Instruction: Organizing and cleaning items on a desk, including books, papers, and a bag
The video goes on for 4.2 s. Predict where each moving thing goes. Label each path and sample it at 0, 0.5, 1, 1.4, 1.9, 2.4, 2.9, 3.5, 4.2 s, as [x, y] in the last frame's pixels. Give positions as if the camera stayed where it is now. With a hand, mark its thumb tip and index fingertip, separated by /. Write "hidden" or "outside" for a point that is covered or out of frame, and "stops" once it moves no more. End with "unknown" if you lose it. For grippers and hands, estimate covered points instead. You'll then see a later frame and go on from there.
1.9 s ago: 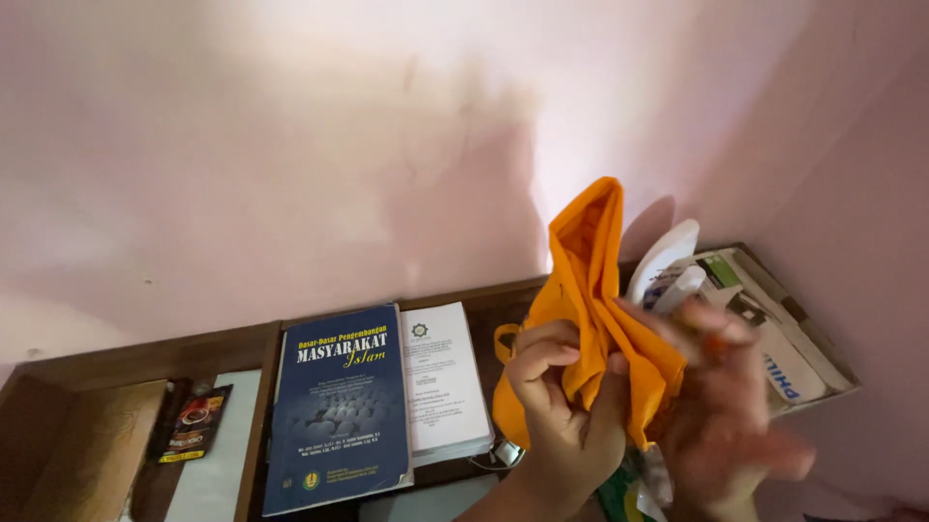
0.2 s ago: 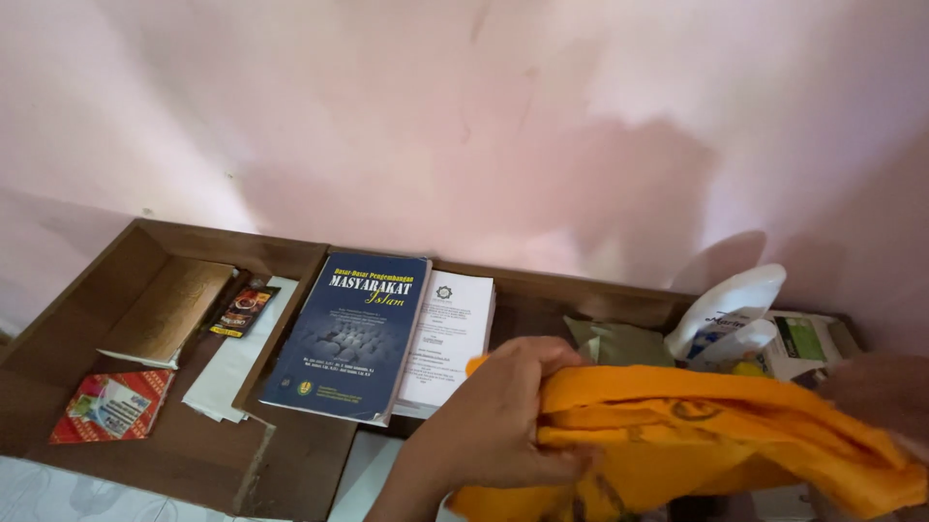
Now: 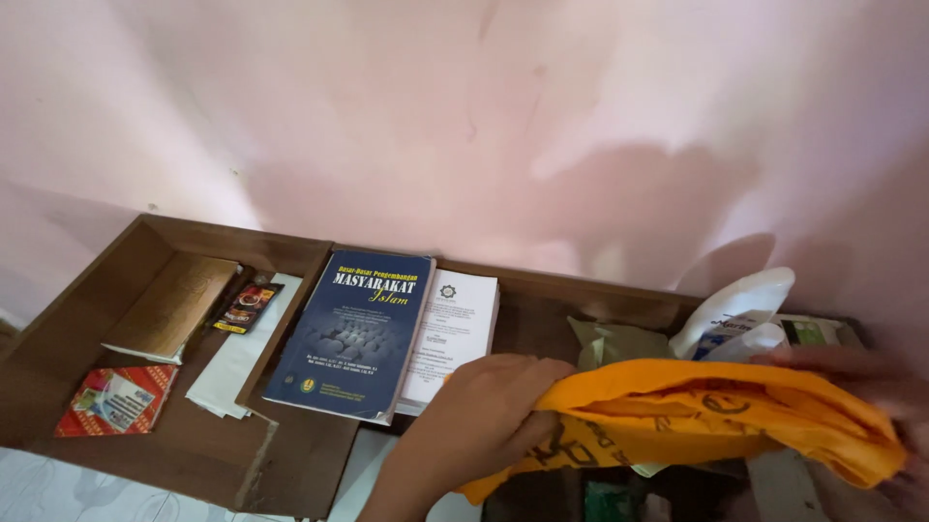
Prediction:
orange tote bag: [690, 416] [659, 413] [658, 318] [443, 257] [398, 320] [386, 315] [378, 320] [381, 317] [389, 292]
left hand: [548, 418]/[570, 377] [554, 415]/[555, 375] [483, 297]/[499, 295] [336, 278]/[339, 285] [317, 375]/[336, 360] [293, 356]/[303, 355] [315, 334]/[318, 298] [326, 379]/[336, 330] [329, 274]/[326, 263]
right hand: [782, 416]/[787, 356] [758, 388]/[771, 330] [836, 351]/[851, 307] [609, 301]/[603, 274] [519, 363]/[490, 318] [480, 364]/[477, 351] [462, 335]/[466, 313] [458, 380]/[459, 330] [468, 278]/[478, 277]

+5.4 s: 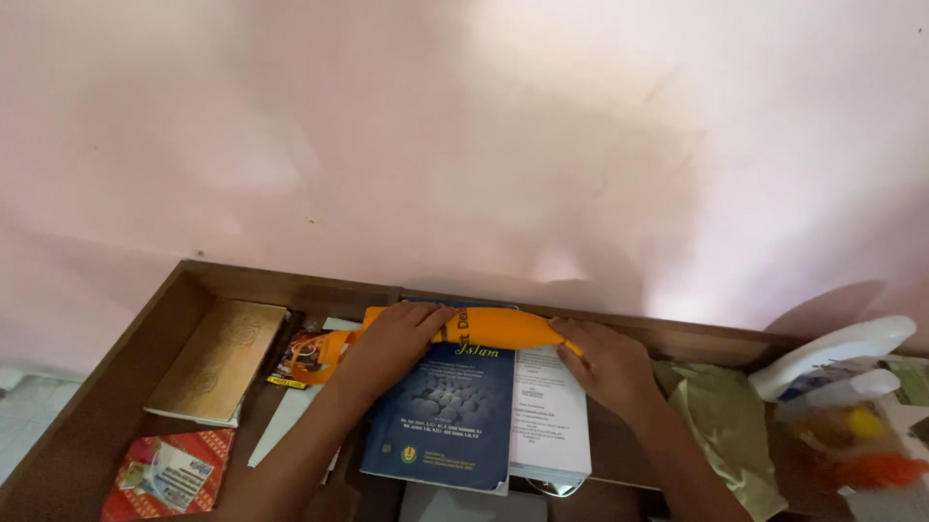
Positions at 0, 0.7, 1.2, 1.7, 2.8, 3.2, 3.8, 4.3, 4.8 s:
orange tote bag: [479, 326] [566, 382] [601, 396] [626, 401] [420, 343] [410, 344] [402, 343] [417, 344] [420, 341]
left hand: [431, 334]/[449, 311] [516, 337]/[542, 334] [579, 468]/[507, 385] outside/[555, 490] [500, 365]/[515, 341] [515, 382]/[517, 347] [484, 377]/[505, 340] [501, 353]/[496, 345] [496, 356]/[492, 356]
right hand: [560, 345]/[552, 322] [558, 370]/[552, 317] [607, 361]/[580, 353] [651, 366]/[623, 359] [547, 351]/[566, 315] [515, 348]/[526, 329] [517, 351]/[513, 331] [521, 380]/[536, 319] [513, 360]/[556, 350]

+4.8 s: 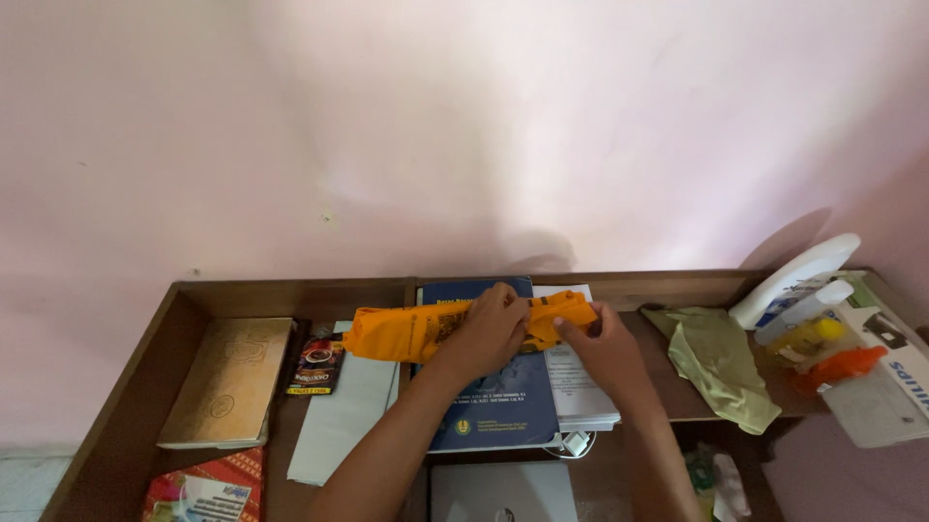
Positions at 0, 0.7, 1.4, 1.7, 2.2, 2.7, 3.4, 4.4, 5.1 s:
orange tote bag: [450, 323] [418, 331] [429, 332] [425, 332] [456, 331] [464, 351] [458, 334] [470, 342] [468, 363]
left hand: [524, 325]/[521, 326] [493, 317]/[500, 296] [489, 340]/[495, 321] [482, 339]/[494, 319] [514, 332]/[525, 316] [505, 281]/[479, 304] [438, 325]/[448, 325] [447, 333]/[458, 312] [468, 314]/[467, 332]
right hand: [548, 322]/[578, 310] [512, 336]/[509, 296] [526, 325]/[531, 303] [525, 329]/[541, 325] [547, 323]/[570, 316] [508, 343]/[508, 309] [471, 347]/[461, 334] [474, 349]/[506, 298] [482, 370]/[470, 337]

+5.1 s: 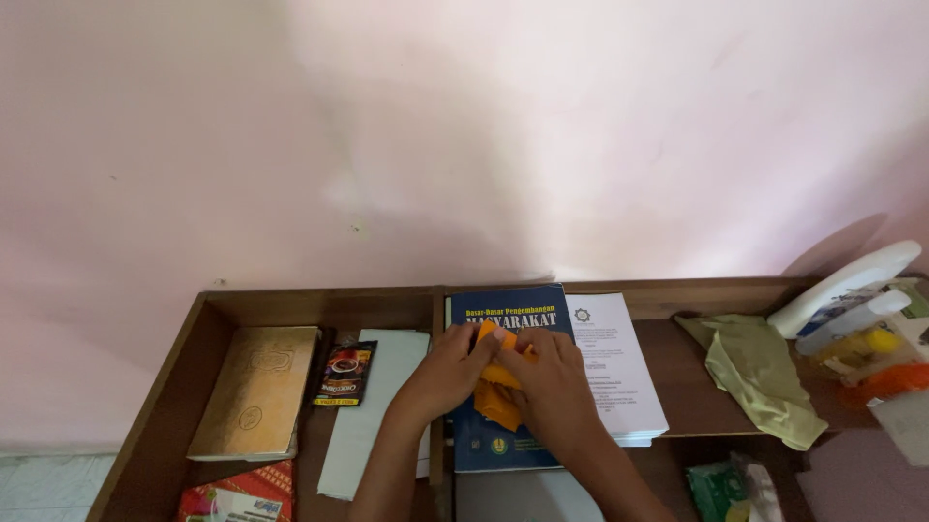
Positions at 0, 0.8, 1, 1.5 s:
orange tote bag: [496, 377] [520, 338] [516, 338] [493, 351]
left hand: [498, 328]/[495, 345] [495, 359]/[486, 360] [482, 351]/[478, 352] [471, 353]/[475, 348]
right hand: [510, 383]/[498, 349] [534, 316]/[547, 286] [527, 319]/[542, 282] [501, 357]/[514, 302]

